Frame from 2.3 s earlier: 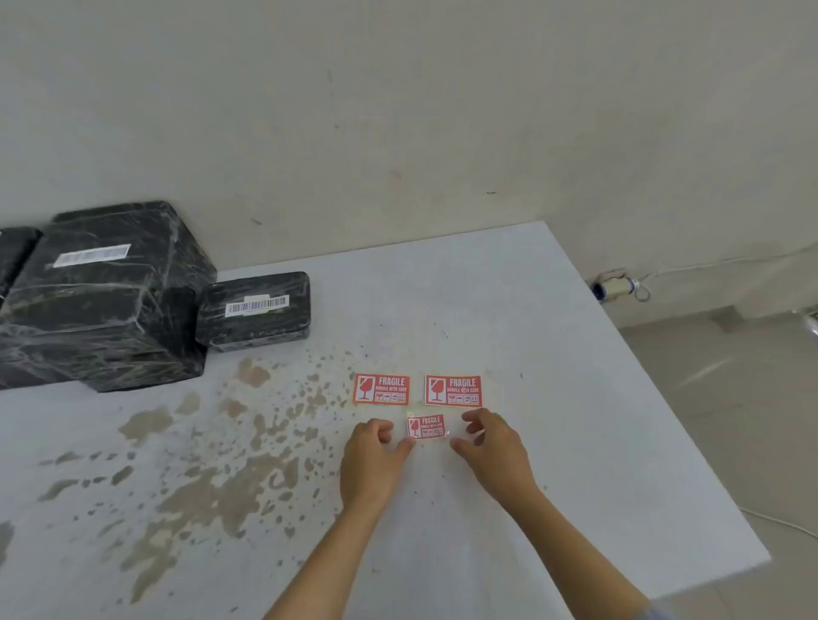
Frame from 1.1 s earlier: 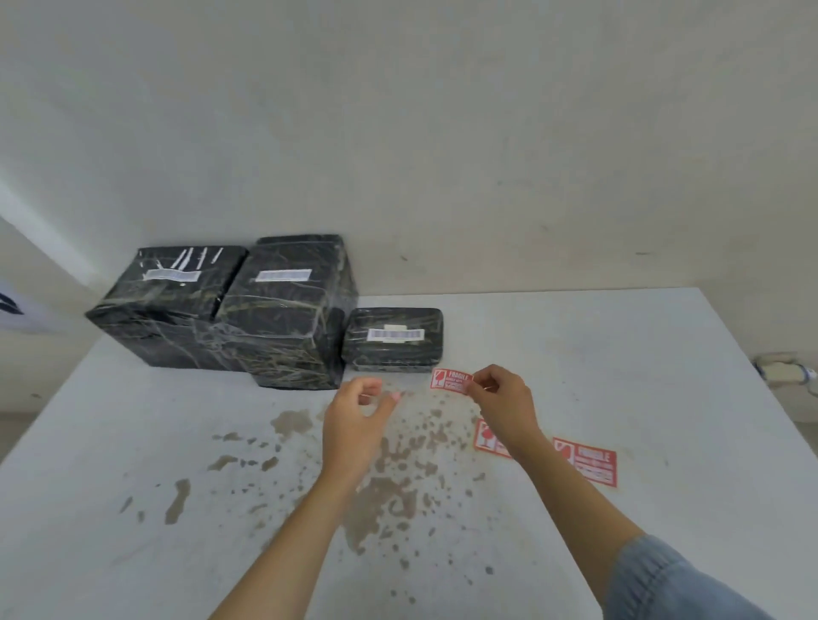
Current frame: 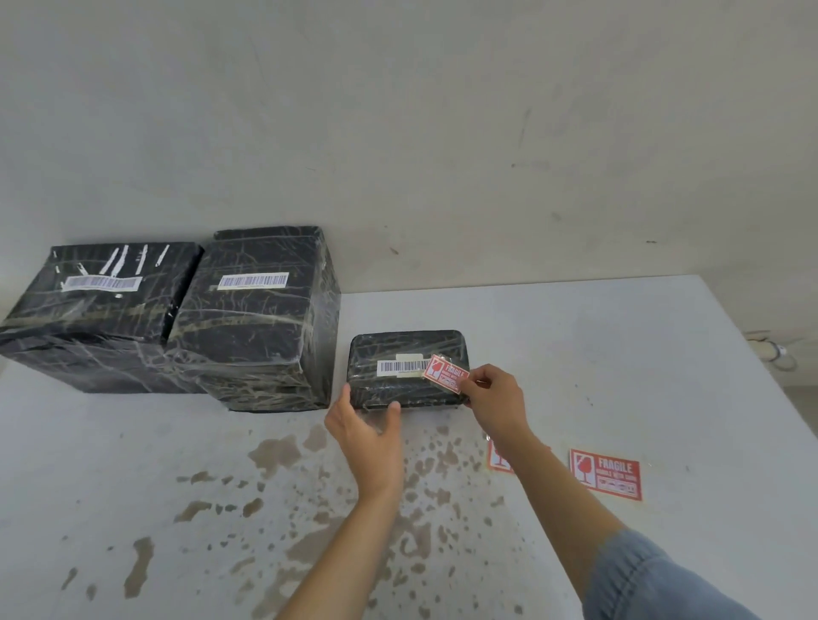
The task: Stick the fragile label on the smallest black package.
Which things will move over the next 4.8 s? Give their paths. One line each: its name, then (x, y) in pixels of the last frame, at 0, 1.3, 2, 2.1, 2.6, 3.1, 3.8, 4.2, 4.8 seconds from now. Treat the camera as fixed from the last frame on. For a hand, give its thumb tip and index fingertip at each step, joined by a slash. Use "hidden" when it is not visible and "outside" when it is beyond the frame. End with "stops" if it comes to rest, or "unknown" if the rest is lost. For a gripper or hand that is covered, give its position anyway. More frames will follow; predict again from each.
small red fragile label: (446, 375) (404, 456) (354, 441) (352, 445) (351, 444) (356, 441) (352, 444) stops
small flat black package: (408, 369) (386, 471) (384, 476) (384, 477) (384, 475) (390, 468) stops
left hand: (394, 401)/(346, 383) (364, 503)/(330, 450) (366, 506)/(298, 454) (366, 506)/(298, 455) (366, 508)/(302, 454) (358, 476)/(345, 439) (359, 477)/(333, 440) (359, 475)/(324, 438) (356, 483)/(330, 432)
right hand: (465, 383)/(464, 389) (422, 450)/(425, 462) (373, 431)/(382, 443) (373, 432)/(382, 453) (371, 430)/(377, 449) (375, 429)/(379, 445) (375, 430)/(380, 438) (378, 431)/(381, 443) (378, 428)/(384, 431)

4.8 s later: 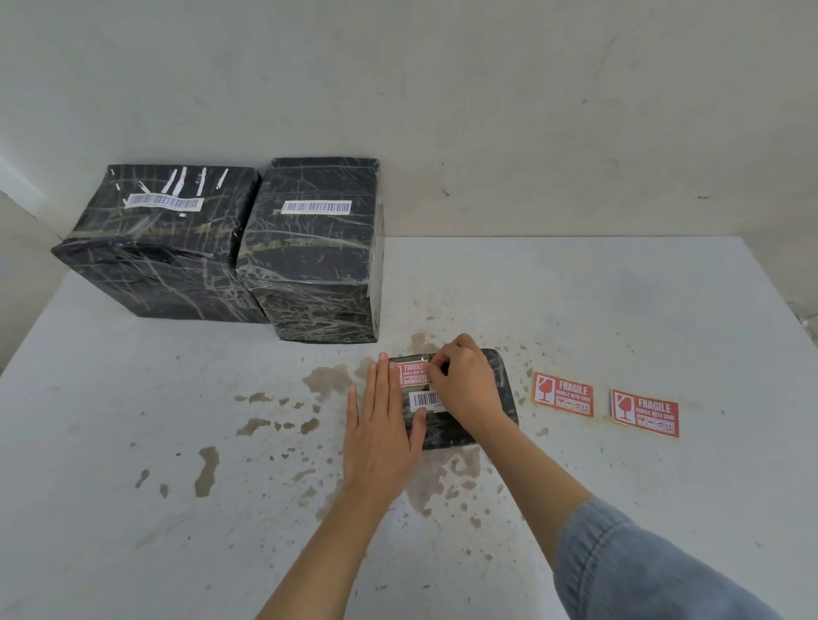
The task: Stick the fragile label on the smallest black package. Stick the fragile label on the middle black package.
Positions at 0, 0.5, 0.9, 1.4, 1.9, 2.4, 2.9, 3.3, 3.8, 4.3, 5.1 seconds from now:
small red fragile label: (410, 373) (409, 374) (410, 374) (405, 374) (404, 375) (406, 374) (405, 375) (405, 375) (420, 346) (440, 260) (441, 263)
small flat black package: (447, 399) (449, 398) (449, 399) (444, 401) (444, 400) (444, 399) (444, 400) (444, 401) (454, 374) (466, 280) (473, 284)
left hand: (420, 403)/(389, 359) (416, 407)/(388, 359) (418, 420)/(390, 360) (407, 423)/(374, 380) (404, 424)/(375, 380) (402, 422)/(376, 381) (402, 423)/(376, 382) (403, 420)/(381, 380) (417, 391)/(394, 375) (450, 305)/(413, 282) (542, 396)/(518, 373)
right hand: (435, 359)/(438, 362) (435, 403)/(421, 384) (431, 406)/(424, 381) (430, 405)/(420, 371) (427, 395)/(421, 368) (428, 397)/(434, 366) (429, 395)/(427, 374) (433, 399)/(432, 381) (475, 370)/(524, 325) (490, 292)/(516, 255) (570, 401)/(574, 371)

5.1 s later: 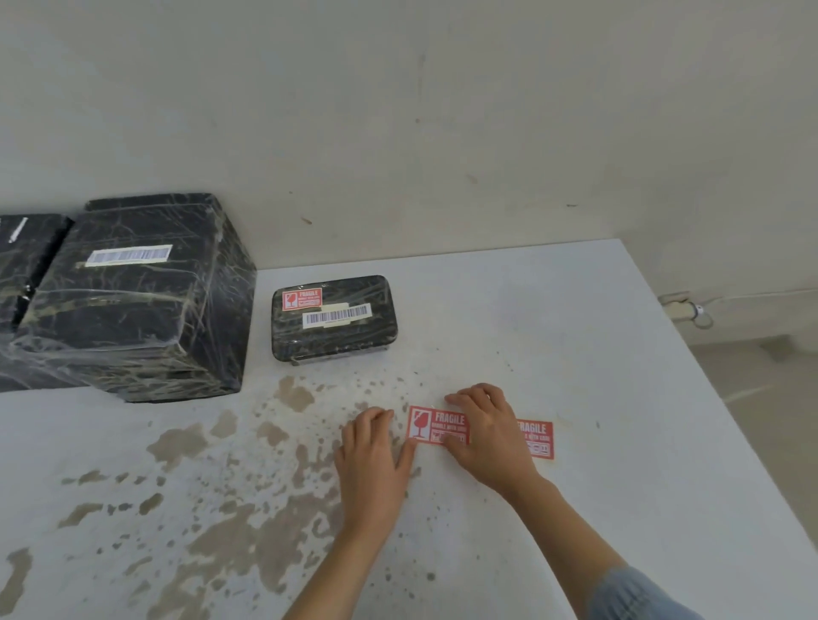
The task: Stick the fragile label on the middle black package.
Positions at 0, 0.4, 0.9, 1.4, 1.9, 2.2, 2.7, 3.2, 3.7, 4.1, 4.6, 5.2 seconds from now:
large red fragile label: (438, 426) (440, 427) (445, 426) (430, 423) (395, 418) (355, 387) (159, 269) (115, 282) (115, 327) (111, 383) (98, 277) (118, 284)
large red fragile label: (530, 438) (530, 438) (530, 438) (516, 440) stops
medium tall black package: (138, 297) (138, 297) (138, 297) (138, 297) (138, 297) (138, 297) (138, 297) (141, 307) (132, 346) (121, 395) (126, 389) (153, 380)
left hand: (411, 434)/(390, 410) (417, 436)/(406, 413) (423, 419)/(409, 409) (408, 420)/(394, 406) (372, 417)/(358, 405) (333, 388)/(319, 375) outside (29, 326)/(18, 315) (17, 382)/(1, 366) (4, 446)/outside (11, 304)/(9, 269) (96, 314)/(88, 263)
right hand: (444, 435)/(451, 399) (445, 440)/(452, 402) (447, 428)/(452, 394) (479, 448)/(481, 431) (468, 448)/(480, 428) (380, 388)/(392, 362) (184, 288)/(177, 286) (161, 283)/(152, 300) (160, 326)/(157, 344) (157, 373)/(154, 398) (134, 277)/(130, 291) (149, 281)/(162, 291)

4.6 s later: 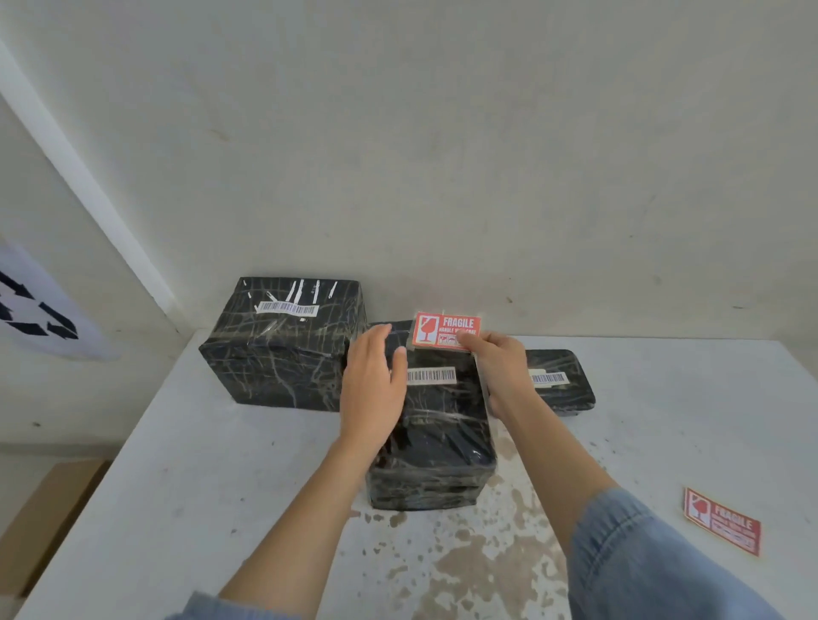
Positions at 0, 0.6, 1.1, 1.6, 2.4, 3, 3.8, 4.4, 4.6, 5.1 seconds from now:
large red fragile label: (446, 331) (436, 338) (438, 339) (439, 341) (439, 342) (439, 341) (428, 341) (435, 344) stops
left hand: (399, 343)/(386, 320) (416, 356)/(408, 319) (420, 358)/(411, 322) (420, 358)/(411, 322) (420, 359)/(410, 322) (420, 359)/(412, 322) (416, 363)/(407, 326) (417, 363)/(406, 326) (417, 363)/(406, 326) (417, 380)/(405, 342)
right hand: (455, 333)/(456, 343) (444, 336)/(447, 344) (447, 338)/(450, 347) (453, 336)/(452, 346) (449, 338)/(456, 354) (468, 331)/(484, 329) (430, 349)/(422, 323) (444, 353)/(447, 322) (448, 354)/(461, 320) (445, 357)/(463, 328)

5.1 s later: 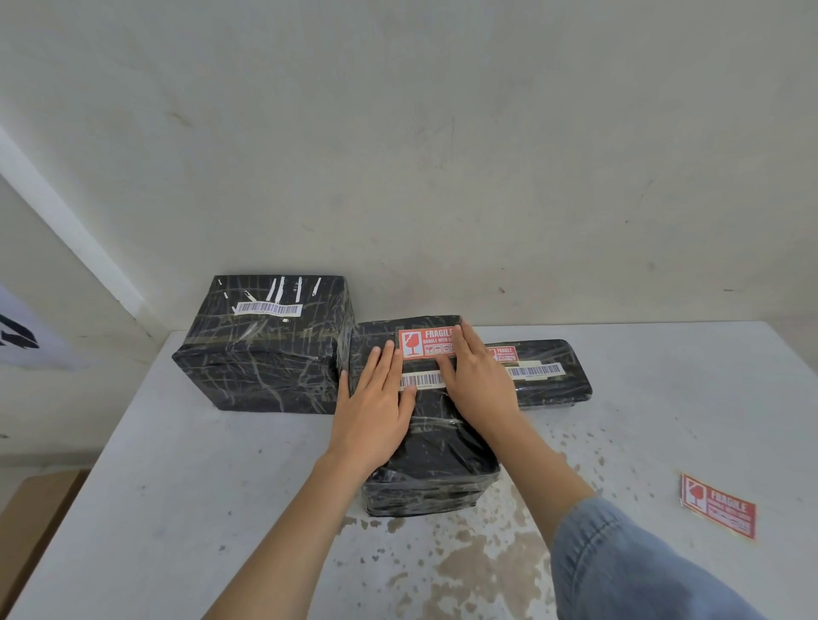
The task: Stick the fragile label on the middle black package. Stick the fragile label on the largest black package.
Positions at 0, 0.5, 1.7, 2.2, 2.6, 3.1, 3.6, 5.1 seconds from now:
large red fragile label: (427, 341) (427, 341) (436, 349) (432, 315) (431, 286) stops
large red fragile label: (718, 506) (718, 506) (718, 506) (718, 506) (718, 506) (718, 506) (711, 505) (495, 376)
medium tall black package: (423, 415) (420, 417) (422, 427) (417, 383) (413, 348) stops
left hand: (411, 381)/(396, 341) (405, 380)/(360, 338) (384, 417)/(351, 400) (387, 370)/(353, 352) (387, 336)/(355, 321) (546, 411)/(513, 374) (690, 508)/(651, 469) (490, 378)/(487, 376)
right hand: (439, 355)/(457, 323) (452, 379)/(441, 345) (447, 406)/(472, 358) (440, 356)/(465, 322) (442, 322)/(459, 305) (564, 414)/(562, 390) (755, 518)/(763, 494) (517, 382)/(511, 380)

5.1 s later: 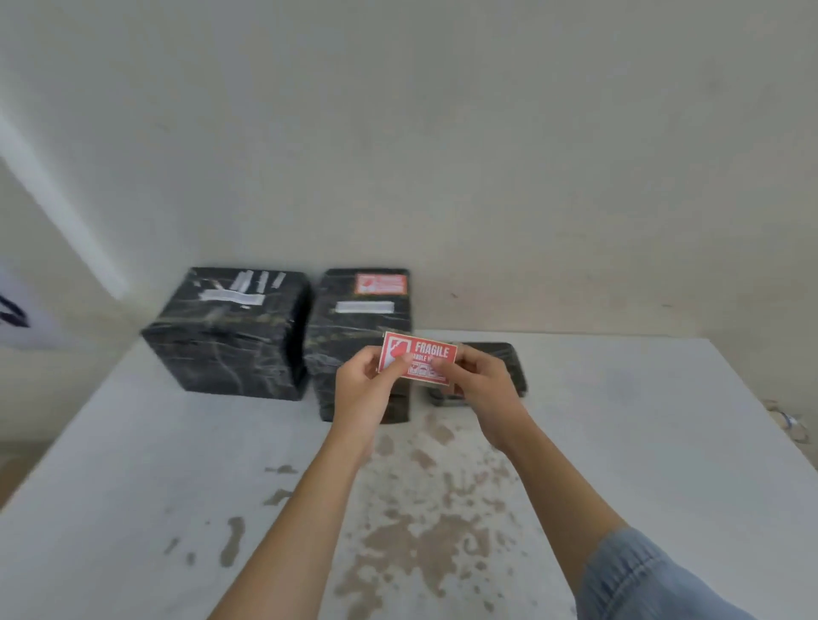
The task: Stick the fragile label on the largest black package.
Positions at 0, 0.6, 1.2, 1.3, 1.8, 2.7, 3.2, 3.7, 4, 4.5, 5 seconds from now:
large red fragile label: (418, 358) (262, 305) (267, 322) (263, 326) (247, 351) (268, 328) (235, 305) (239, 304) (249, 295) (250, 301) (245, 311)
large wide black package: (230, 331) (256, 335) (255, 347) (253, 350) (222, 371) (211, 371) stops
left hand: (408, 356)/(406, 354) (167, 312)/(151, 300) (166, 327)/(153, 330) (161, 333)/(148, 335) (179, 356)/(170, 328) (187, 367)/(198, 342) (199, 297)/(203, 304) (209, 297)/(212, 305) (200, 329)/(203, 329) (186, 311)/(200, 314) (218, 309)/(215, 299)
right hand: (432, 361)/(428, 360) (265, 301)/(270, 305) (271, 314)/(274, 324) (270, 320)/(270, 326) (249, 344)/(259, 341) (270, 321)/(276, 324) (242, 300)/(246, 303) (251, 296)/(250, 307) (262, 292)/(256, 300) (258, 299)/(253, 308) (248, 300)/(242, 312)

